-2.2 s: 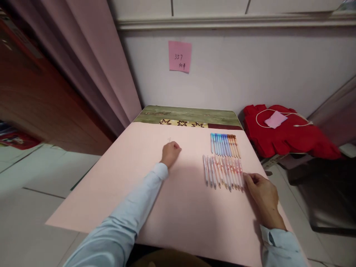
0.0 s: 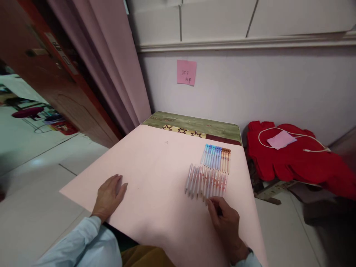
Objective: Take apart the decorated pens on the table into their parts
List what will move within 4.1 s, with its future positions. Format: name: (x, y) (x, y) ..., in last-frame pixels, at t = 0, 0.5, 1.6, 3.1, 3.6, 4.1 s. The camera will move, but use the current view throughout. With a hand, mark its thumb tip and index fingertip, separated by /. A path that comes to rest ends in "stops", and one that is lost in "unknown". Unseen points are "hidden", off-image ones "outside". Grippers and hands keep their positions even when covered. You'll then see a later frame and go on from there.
left hand: (126, 184)/(124, 177) (123, 187)/(122, 179) (148, 149)/(150, 148) unknown
right hand: (210, 203)/(210, 204) (209, 208)/(211, 206) (184, 216)/(190, 218) unknown

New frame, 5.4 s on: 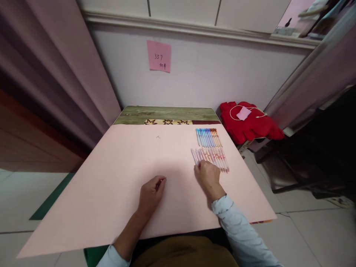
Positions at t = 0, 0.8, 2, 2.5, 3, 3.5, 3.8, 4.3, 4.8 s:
pale lilac pen: (194, 156) (138, 182) (143, 178) (144, 177) (141, 175) (118, 170) (132, 178) (104, 187) (101, 198)
left hand: (165, 181)/(166, 181) (139, 178)/(144, 174) (144, 172)/(144, 173) (144, 171)/(143, 172) (144, 169)/(143, 170) (122, 167)/(122, 167) (140, 174)/(138, 177) (112, 183)/(109, 190) (107, 188)/(103, 198)
right hand: (199, 166)/(201, 168) (142, 185)/(140, 197) (152, 177)/(152, 188) (149, 185)/(154, 184) (151, 181)/(153, 182) (155, 179)/(153, 182) (156, 177)/(155, 176) (149, 182)/(152, 188) (123, 186)/(122, 194)

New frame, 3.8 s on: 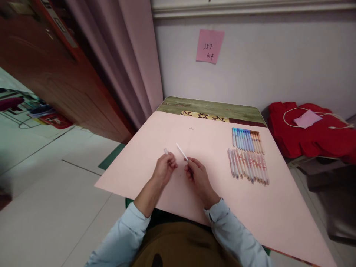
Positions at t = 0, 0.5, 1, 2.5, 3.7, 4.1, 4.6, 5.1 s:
pale lilac pen: (168, 155) (146, 156) (143, 164) stops
pale lilac pen: (231, 163) (231, 163) (231, 163) (226, 156) (183, 156) (179, 154) (177, 155) (155, 151)
left hand: (174, 154)/(172, 156) (151, 155)/(148, 160) (147, 158)/(143, 165) (217, 161)/(215, 163) (187, 155)/(185, 155) (182, 153)/(181, 152) (181, 154)/(180, 153) (161, 151)/(160, 148)
right hand: (188, 160)/(185, 160) (181, 163)/(181, 170) (158, 160)/(157, 166) (230, 165)/(231, 170) (187, 167)/(189, 167) (183, 163)/(185, 164) (185, 158)/(179, 168) (187, 165)/(187, 172)

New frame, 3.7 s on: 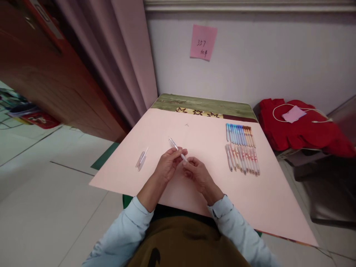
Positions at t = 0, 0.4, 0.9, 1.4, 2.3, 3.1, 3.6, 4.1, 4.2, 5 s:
pale lilac pen: (179, 151) (175, 149) (174, 151) (151, 147) (148, 153) (137, 157) (140, 155) (141, 158) stops
pale lilac pen: (229, 158) (229, 158) (229, 158) (229, 158) (229, 158) (229, 158) (229, 158) (231, 150) (224, 148) (194, 152)
left hand: (182, 150)/(181, 150) (178, 148)/(177, 148) (177, 149)/(176, 149) (157, 147)/(156, 144) (154, 158)/(148, 162) (136, 157)/(135, 160) (139, 150)/(133, 152) (206, 155)/(203, 157) (215, 154)/(214, 157) (194, 151)/(197, 151)
right hand: (183, 161)/(185, 162) (179, 157)/(181, 159) (181, 153)/(176, 163) (183, 160)/(183, 166) (158, 161)/(162, 165) (194, 163)/(194, 165) (234, 163)/(236, 166) (235, 160)/(237, 163) (227, 159)/(229, 163) (197, 157)/(196, 163)

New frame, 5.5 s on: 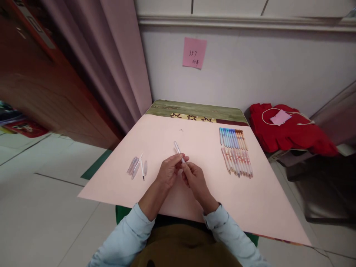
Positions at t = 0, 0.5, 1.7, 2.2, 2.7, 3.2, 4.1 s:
pale lilac pen: (180, 154) (174, 156) (166, 156) (124, 153) (135, 156) (134, 159) (140, 151)
left hand: (183, 155)/(183, 156) (178, 154)/(178, 157) (169, 154)/(170, 157) (131, 151)/(130, 152) (140, 157)/(135, 159) (134, 161)/(134, 163) (138, 152)/(137, 152)
right hand: (184, 162)/(182, 173) (183, 158)/(177, 170) (173, 160)/(170, 169) (171, 159)/(169, 169) (154, 173)/(154, 183) (154, 163)/(155, 175) (240, 167)/(240, 172)

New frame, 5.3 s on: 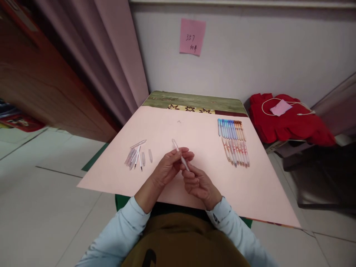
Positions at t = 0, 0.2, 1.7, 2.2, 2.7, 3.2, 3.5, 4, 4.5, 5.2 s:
pink decorated pen: (181, 155) (180, 152) (168, 146) (155, 146) (135, 142) (138, 144) (140, 146) stops
pink decorated pen: (226, 151) (226, 151) (226, 151) (226, 151) (226, 151) (226, 151) (226, 151) (226, 147) (206, 148) (179, 150)
left hand: (183, 152)/(187, 150) (184, 150)/(184, 152) (169, 140)/(169, 140) (163, 148)/(163, 149) (141, 147)/(135, 151) (137, 146)/(138, 149) (143, 147)/(142, 149) (171, 142)/(170, 144) (199, 147)/(202, 150) (182, 149)/(183, 150)
right hand: (185, 161)/(183, 168) (182, 164)/(182, 168) (171, 149)/(169, 157) (169, 152)/(169, 159) (159, 155)/(160, 161) (179, 158)/(180, 161) (200, 155)/(202, 157) (229, 155)/(232, 157) (214, 155)/(215, 160) (180, 162)/(180, 167)

